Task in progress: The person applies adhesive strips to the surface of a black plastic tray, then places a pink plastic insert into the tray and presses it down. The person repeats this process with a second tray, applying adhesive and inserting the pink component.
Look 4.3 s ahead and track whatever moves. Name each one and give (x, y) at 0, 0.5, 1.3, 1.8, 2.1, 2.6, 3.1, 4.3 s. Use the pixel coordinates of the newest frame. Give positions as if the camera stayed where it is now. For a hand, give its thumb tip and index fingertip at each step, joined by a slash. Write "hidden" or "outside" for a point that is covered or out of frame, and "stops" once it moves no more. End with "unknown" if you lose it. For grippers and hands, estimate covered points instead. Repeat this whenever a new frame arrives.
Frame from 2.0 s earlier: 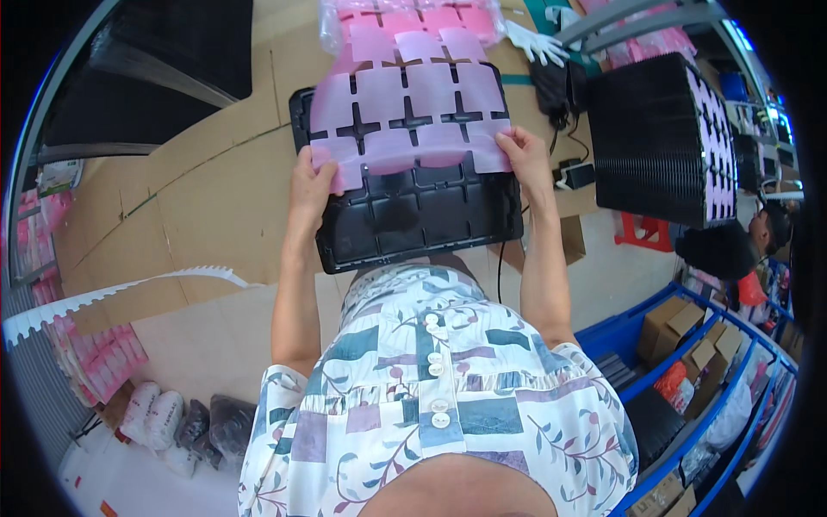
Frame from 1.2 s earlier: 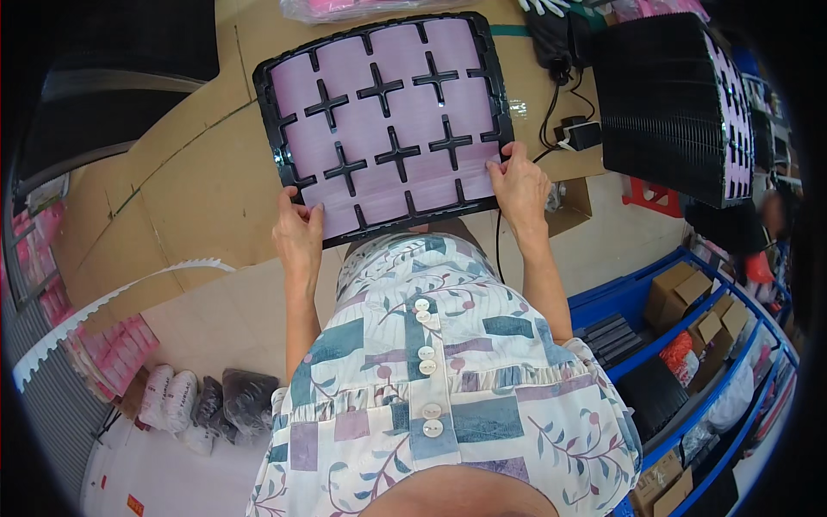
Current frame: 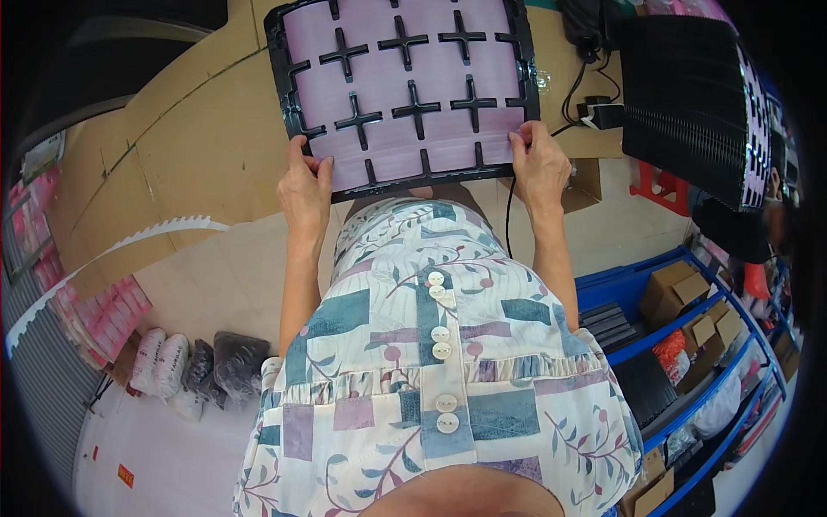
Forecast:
black plastic tray: (408, 80) (408, 80) (408, 80) (408, 80) (404, 78) (611, 50) (710, 91) (735, 69)
pink slotted insert sheet: (410, 78) (406, 77) (411, 78) (411, 78) (409, 79) (583, 48) (717, 96) (733, 72)
left hand: (328, 160)/(304, 140) (339, 176)/(330, 150) (360, 82)/(325, 40) (361, 55)/(319, 27) (298, 112)/(272, 100) (357, 82)/(327, 32) (673, 62)/outside (177, 241)/(165, 246)
right hand: (514, 135)/(527, 132) (516, 142)/(530, 130) (469, 48)/(488, 10) (477, 29)/(494, 3) (523, 86)/(537, 72) (684, 124)/(712, 122) (760, 135)/(749, 144) (707, 112)/(714, 75)

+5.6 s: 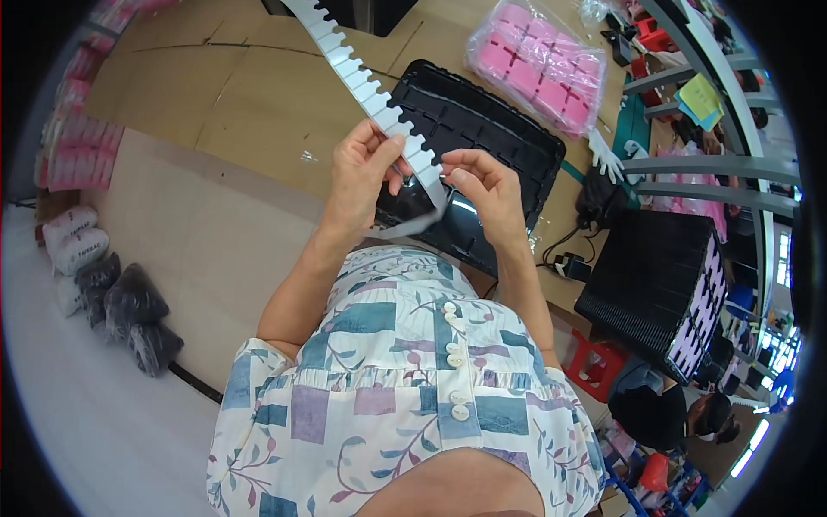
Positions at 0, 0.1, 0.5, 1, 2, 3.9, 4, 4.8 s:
long white notched adhesive strip: (359, 80) (359, 80) (379, 82) (318, 91) (239, 125) (326, 87) (323, 85) (314, 63)
small white adhesive tab: hidden hidden hidden (410, 171) (375, 194) (394, 178) (397, 179) hidden
left hand: (401, 139)/(404, 133) (400, 140)/(403, 135) (432, 173)/(432, 173) (406, 177)/(410, 165) (292, 197)/(287, 178) (379, 174)/(376, 173) (378, 174)/(376, 173) (382, 138)/(389, 140)
right hand: (449, 173)/(445, 159) (444, 174)/(443, 159) (446, 185)/(448, 181) (420, 182)/(422, 176) (378, 191)/(383, 191) (398, 172)/(394, 156) (395, 170)/(391, 153) (390, 151)/(395, 150)

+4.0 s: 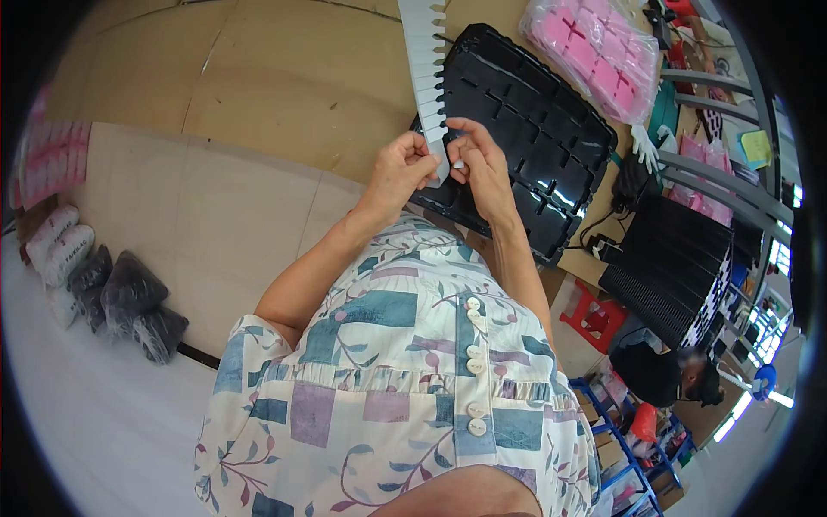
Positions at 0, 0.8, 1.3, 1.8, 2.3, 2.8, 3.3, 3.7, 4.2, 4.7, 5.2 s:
long white notched adhesive strip: (425, 71) (410, 48) (371, 45) (386, 42) (412, 53) (415, 44) (398, 41) (361, 29) (366, 32) (313, 45) outside
small white adhesive tab: hidden (453, 125) (454, 133) (486, 63) (484, 63) (486, 62) (515, 94) hidden hidden hidden hidden
small white adhesive tab: hidden hidden hidden hidden hidden hidden hidden hidden hidden (501, 120) (511, 151)
left hand: (438, 160)/(434, 158) (448, 120)/(454, 122) (430, 105)/(441, 109) (415, 110)/(421, 109) (437, 119)/(441, 122) (437, 120)/(441, 124) (436, 119)/(441, 112) (463, 115)/(459, 106) (468, 113)/(470, 113) (498, 128)/(498, 109) (460, 112)/(456, 83)
right hand: (456, 154)/(450, 133) (456, 136)/(465, 137) (471, 129)/(473, 129) (491, 58)/(498, 60) (492, 59)/(496, 59) (493, 56)/(500, 56) (513, 90)/(514, 92) (480, 117)/(472, 112) (476, 127)/(481, 122) (505, 123)/(508, 127) (531, 149)/(532, 147)

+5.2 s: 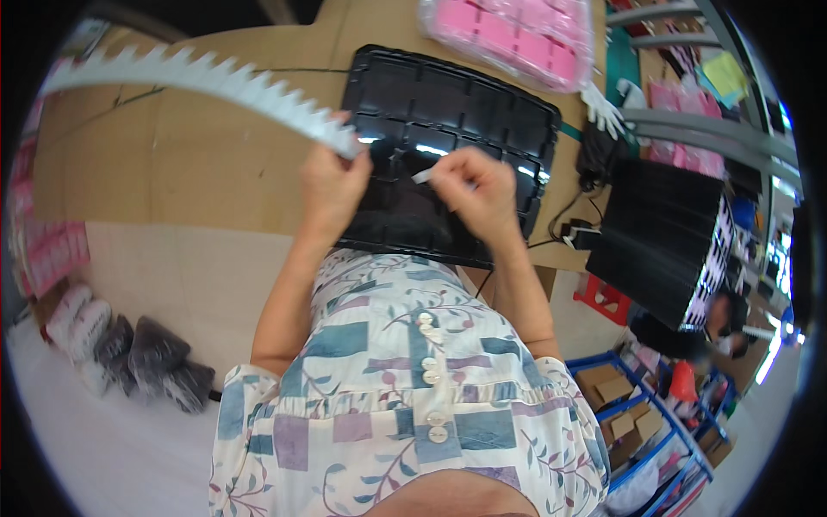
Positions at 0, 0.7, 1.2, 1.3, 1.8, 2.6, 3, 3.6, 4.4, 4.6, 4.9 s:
long white notched adhesive strip: (213, 80) (215, 155) (237, 132) (238, 128) (260, 136) (226, 128) (210, 140) (262, 142) (246, 150) (161, 153) (132, 164)
small white adhesive tab: (421, 176) (534, 125) (532, 129) (545, 120) (456, 189) (444, 179) hidden hidden hidden hidden hidden
small white adhesive tab: hidden hidden hidden hidden hidden (402, 160) (442, 197) (504, 237) stops
left hand: (362, 151)/(349, 123) (381, 175)/(375, 150) (387, 175)/(383, 157) (385, 175)/(384, 161) (413, 182)/(413, 170) (393, 164)/(398, 164) (368, 145)/(378, 145) (354, 166)/(354, 155) (332, 168)/(336, 162) (237, 158)/(243, 153) (236, 185)/(218, 196)
right hand: (443, 167)/(444, 165) (539, 123)/(542, 121) (539, 129)/(543, 129) (550, 123)/(552, 123) (456, 182)/(448, 177) (408, 174)/(414, 170) (459, 191)/(458, 189) (507, 235)/(512, 233) (514, 241)/(519, 241) (537, 239)/(539, 237) (506, 243)/(512, 241)

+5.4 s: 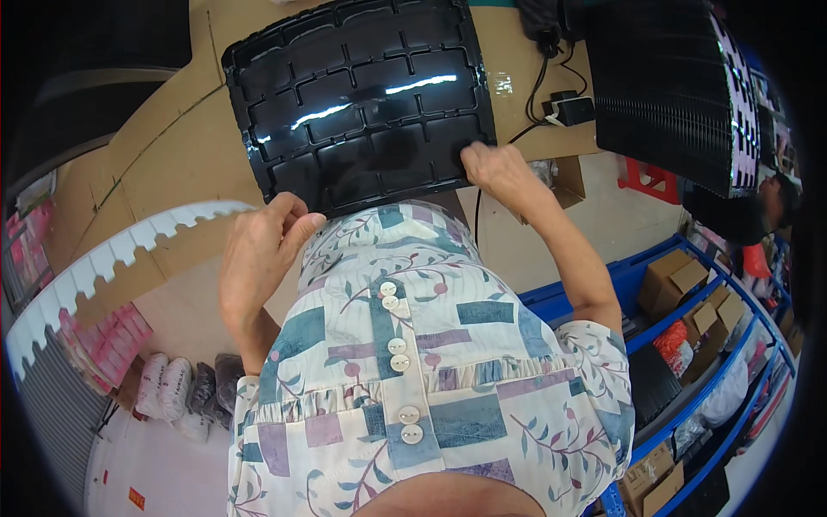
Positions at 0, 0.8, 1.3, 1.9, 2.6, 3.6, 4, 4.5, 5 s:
pink slotted insert sheet: hidden hidden outside outside outside (344, 53) (358, 84) (365, 104) (368, 103)
left hand: (316, 216)/(295, 217) (336, 128)/(331, 122) outside outside outside (282, 122)/(272, 108) (289, 170)/(270, 155) (292, 192)/(272, 178) (297, 192)/(273, 178)
right hand: (473, 163)/(476, 159) (574, 172)/(575, 176) (485, 10)/(481, 9) outside outside (446, 91)/(447, 85) (474, 130)/(479, 134) (478, 145)/(490, 155) (485, 144)/(495, 151)

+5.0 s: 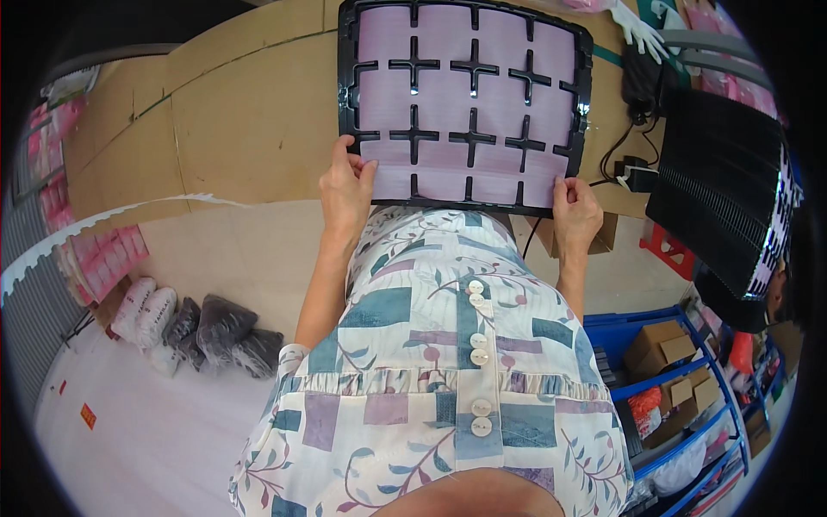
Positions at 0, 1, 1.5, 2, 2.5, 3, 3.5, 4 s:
left hand: (371, 163)/(351, 141) (371, 155)/(350, 137) (371, 156)/(354, 137) (370, 157)/(354, 138) (370, 158)/(357, 139) (453, 210)/(458, 176) (432, 218)/(432, 170) (433, 210)/(426, 153)
right hand: (560, 180)/(566, 189) (559, 179)/(563, 186) (557, 178)/(562, 186) (556, 179)/(562, 187) (554, 179)/(564, 187) (543, 200)/(556, 183) (526, 215)/(548, 178) (533, 205)/(553, 172)

